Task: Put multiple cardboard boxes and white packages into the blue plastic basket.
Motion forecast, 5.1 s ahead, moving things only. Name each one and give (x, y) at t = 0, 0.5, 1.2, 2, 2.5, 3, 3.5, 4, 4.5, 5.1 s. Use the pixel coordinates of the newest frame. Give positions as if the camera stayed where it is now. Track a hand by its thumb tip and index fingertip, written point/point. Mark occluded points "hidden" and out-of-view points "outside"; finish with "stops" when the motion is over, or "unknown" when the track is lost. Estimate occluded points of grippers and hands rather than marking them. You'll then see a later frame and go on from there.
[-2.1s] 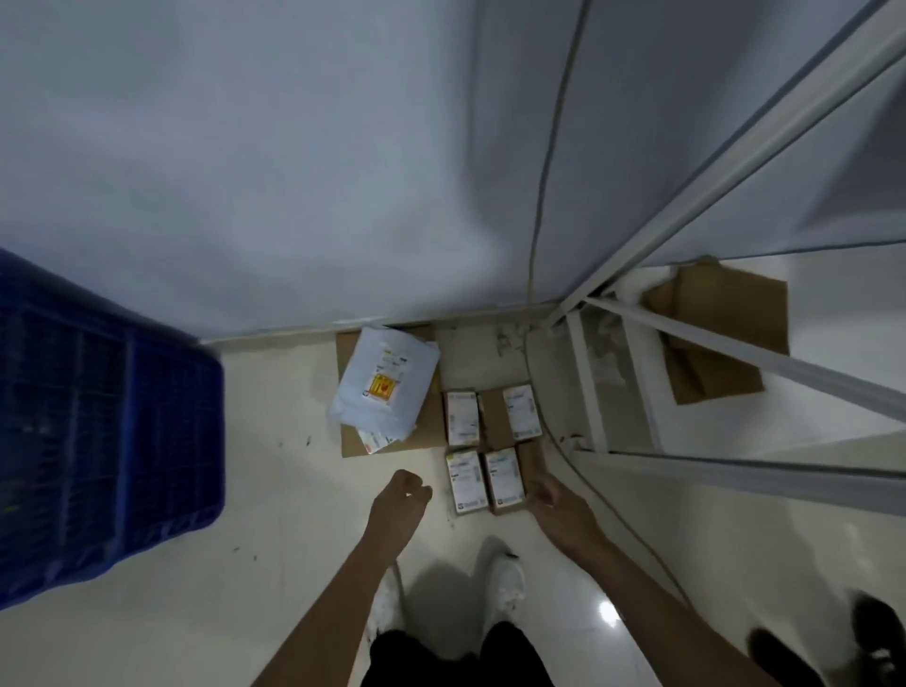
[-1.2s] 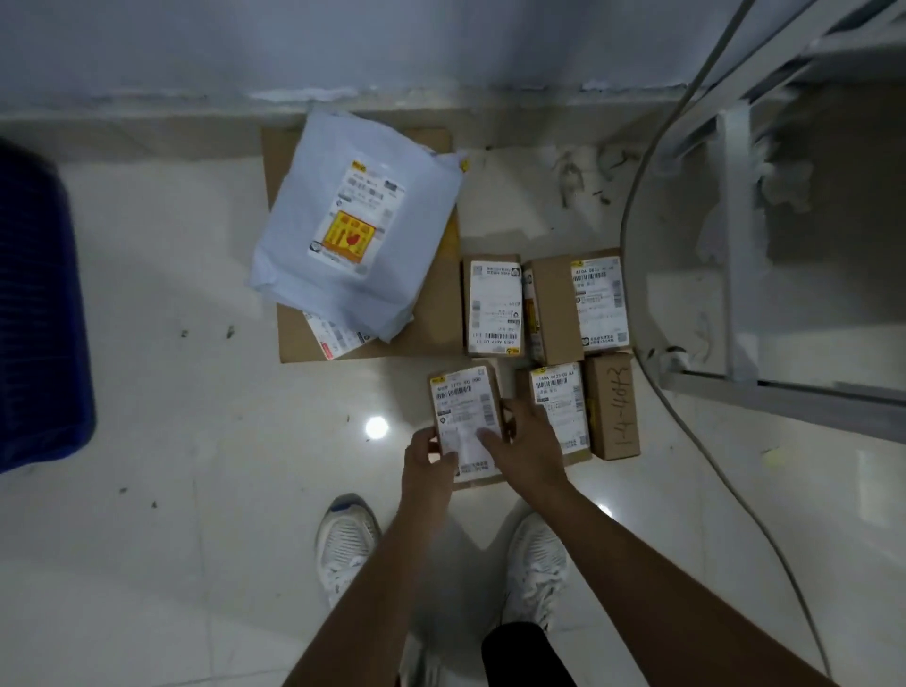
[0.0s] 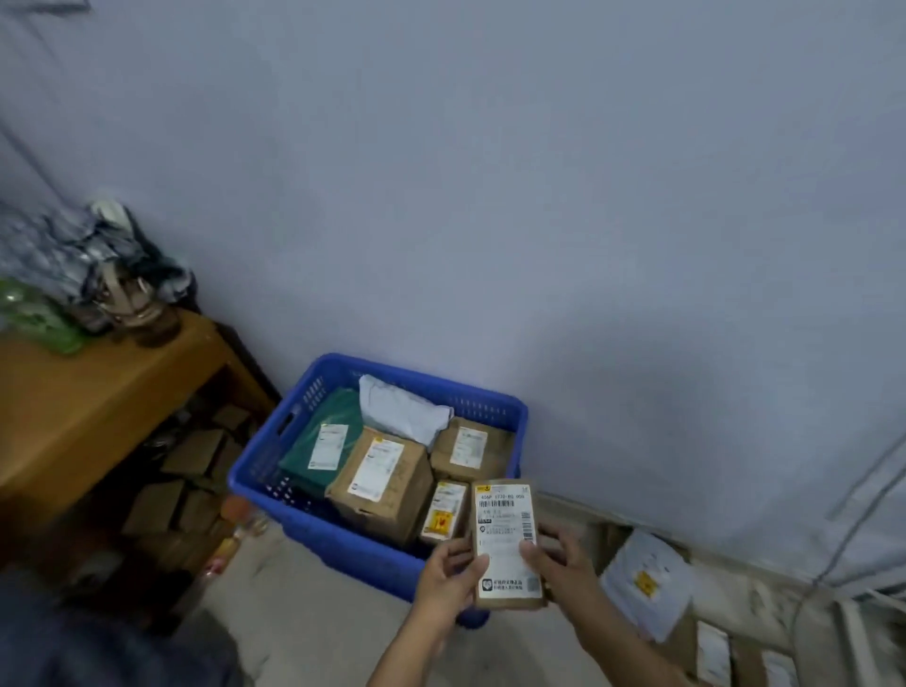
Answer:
small cardboard box with white label: (507, 543) (334, 448) (319, 405) (329, 395) stops
left hand: (487, 567)/(475, 556) (318, 470)/(317, 463) (309, 427)/(314, 431) (307, 427)/(307, 422) (367, 382)/(374, 383) (574, 504)/(577, 495) (807, 651)/(803, 645) outside outside outside
right hand: (518, 549)/(528, 536) (354, 468)/(365, 445) (322, 419)/(341, 413) (318, 394)/(347, 398) (386, 403)/(410, 408) (632, 594)/(654, 590) outside outside outside outside

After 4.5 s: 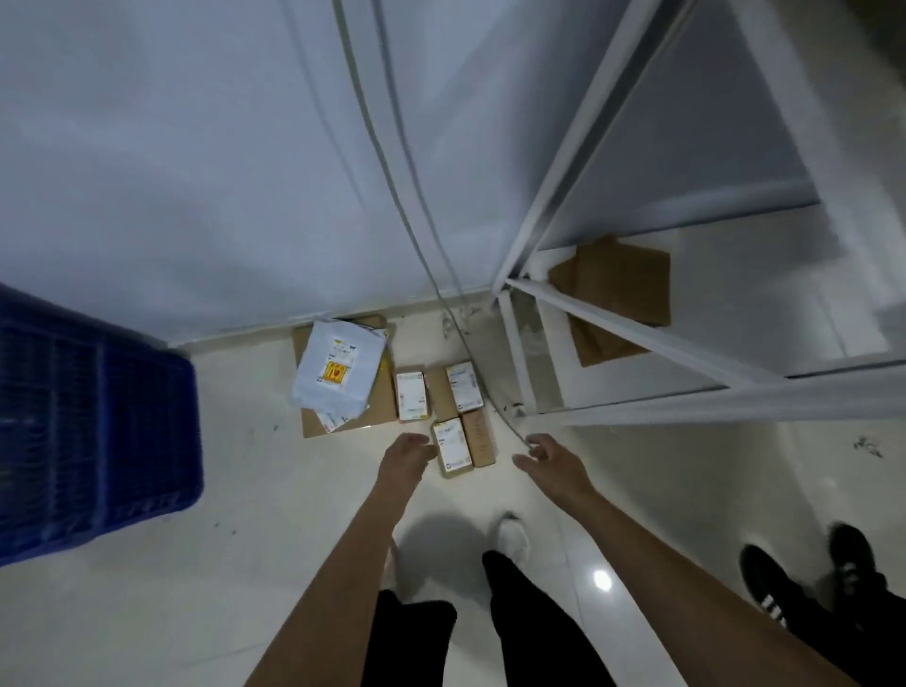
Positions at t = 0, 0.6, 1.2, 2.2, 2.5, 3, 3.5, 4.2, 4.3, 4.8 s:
small cardboard box with fragile sticker and handwriting: (480, 438) (475, 430) (470, 421) hidden hidden hidden outside outside outside outside
left hand: (444, 445)/(435, 444) (448, 468)/(446, 462) (475, 432)/(456, 430) unknown
right hand: (511, 457)/(523, 443) (465, 454)/(486, 435) (453, 453)/(484, 414) unknown

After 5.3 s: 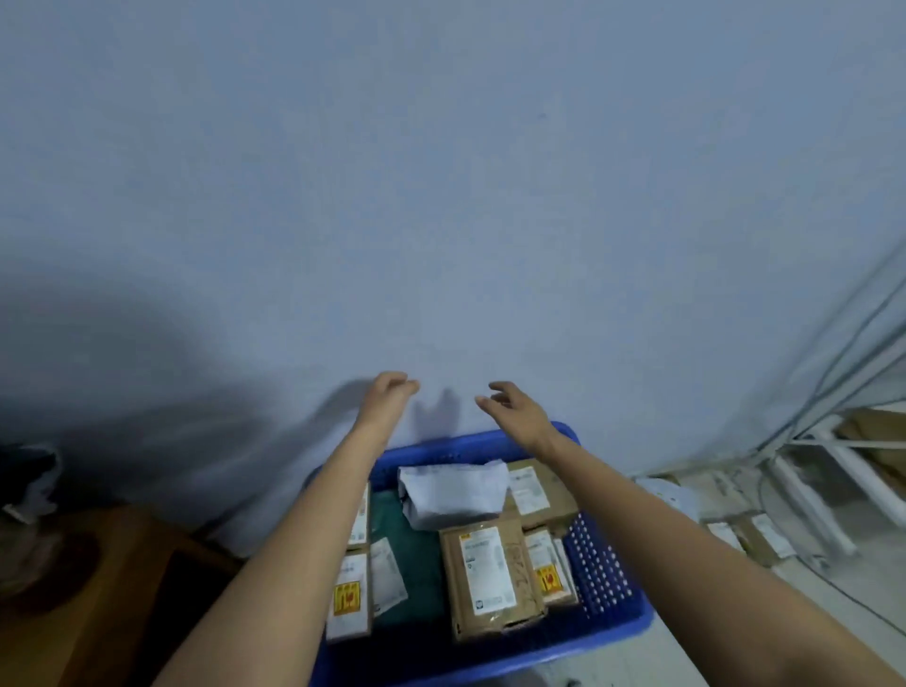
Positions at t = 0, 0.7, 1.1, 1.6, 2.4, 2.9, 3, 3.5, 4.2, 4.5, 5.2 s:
small cardboard box with white label: (784, 596) (784, 596) (784, 596) (784, 596) (784, 596) (784, 596) (784, 596) (789, 601) (883, 480) outside outside
left hand: (420, 386)/(411, 381) outside outside outside outside (872, 565)/(859, 565) (847, 582)/(833, 580) (809, 625)/(803, 615) outside/(901, 499) outside outside
right hand: (477, 398)/(488, 388) outside outside outside outside outside/(900, 546) (888, 578)/(874, 568) (812, 610)/(807, 601) outside/(903, 481) outside outside

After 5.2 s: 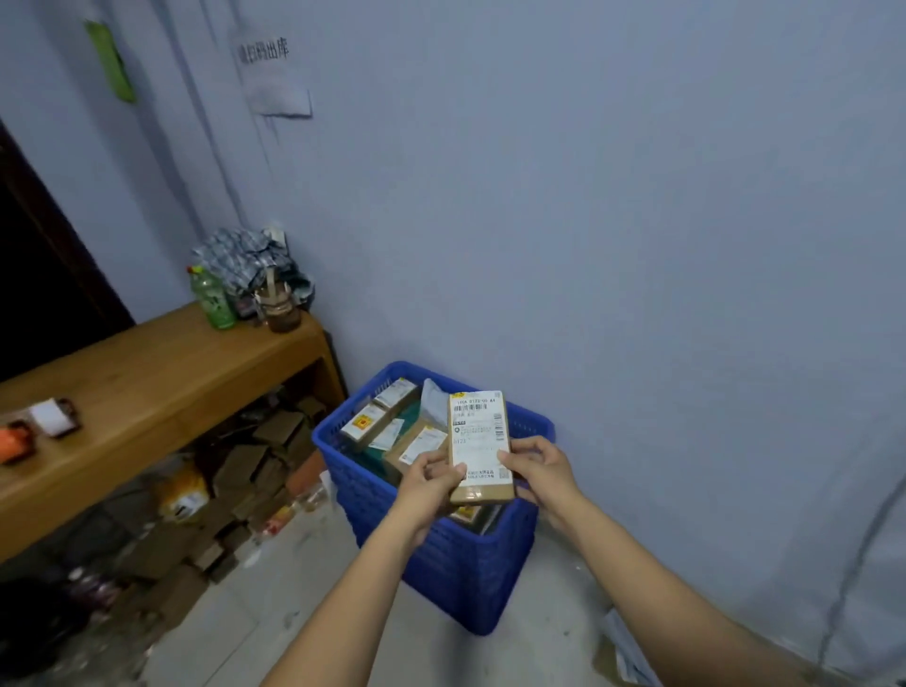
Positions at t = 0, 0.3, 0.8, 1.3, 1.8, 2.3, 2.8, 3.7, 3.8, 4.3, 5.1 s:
small cardboard box with white label: (478, 445) (415, 411) (385, 398) (389, 407) (385, 439) (384, 427) stops
left hand: (465, 468)/(455, 455) (399, 430)/(393, 420) (372, 403)/(369, 401) (376, 406)/(375, 417) (371, 443)/(370, 449) (366, 432)/(367, 433) (442, 347)/(444, 348) (735, 604)/(735, 595) (757, 610)/(752, 603) (873, 649)/(872, 645) outside
right hand: (499, 456)/(506, 449) (430, 418)/(438, 408) (392, 400)/(400, 390) (390, 408)/(403, 403) (384, 437)/(398, 438) (381, 423)/(395, 424) (443, 361)/(464, 366) outside outside outside outside

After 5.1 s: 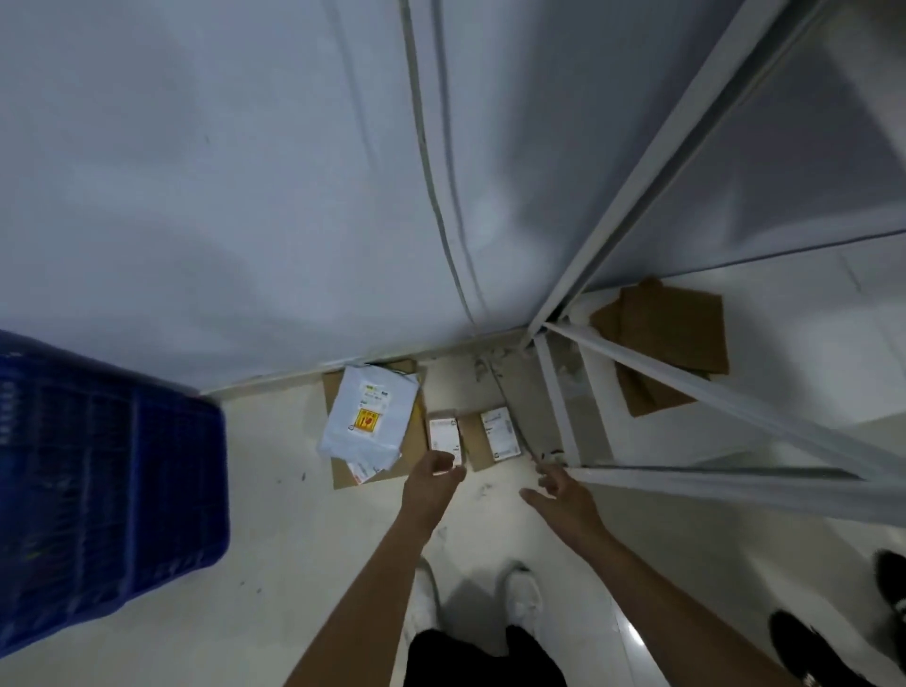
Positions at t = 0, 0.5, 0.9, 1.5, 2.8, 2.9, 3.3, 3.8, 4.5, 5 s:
small cardboard box with fragile sticker: (474, 441) (474, 441) (474, 440) (464, 429) hidden hidden hidden hidden outside outside
left hand: (468, 472)/(461, 462) (454, 474)/(453, 464) (457, 498)/(453, 489) (466, 436)/(459, 425) unknown
right hand: (518, 492)/(533, 473) (471, 463)/(487, 440) (469, 461)/(490, 446) (485, 453)/(492, 421) unknown

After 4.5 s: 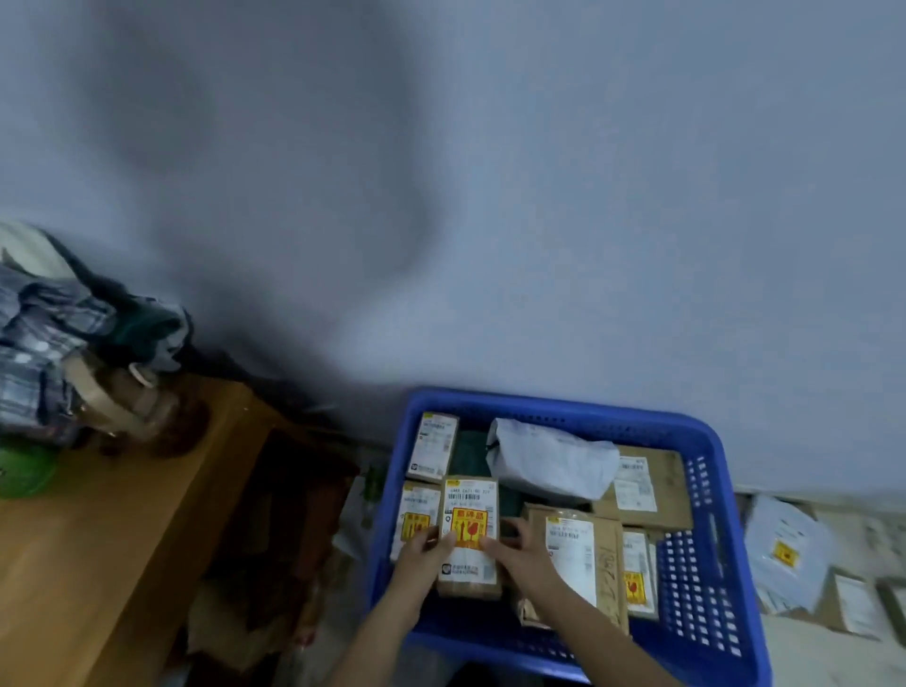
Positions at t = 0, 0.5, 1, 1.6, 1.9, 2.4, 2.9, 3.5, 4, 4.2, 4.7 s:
small cardboard box with fragile sticker: (469, 534) (470, 452) (469, 440) (467, 447) stops
left hand: (458, 538)/(453, 533) (455, 471)/(453, 456) (451, 470)/(461, 451) (438, 484)/(439, 448) (445, 495)/(447, 454) (455, 503)/(451, 461) (445, 515)/(438, 472) (433, 557)/(425, 520) (426, 553)/(426, 511) (446, 507)/(442, 467) (754, 525)/(740, 480)
right hand: (477, 541)/(494, 524) (476, 464)/(477, 460) (479, 450)/(495, 439) (480, 458)/(490, 460) (480, 457)/(486, 464) (484, 474)/(488, 463) (443, 550)/(486, 497) (445, 559)/(471, 522) (457, 557)/(478, 522) (468, 529)/(496, 486) (797, 575)/(831, 515)

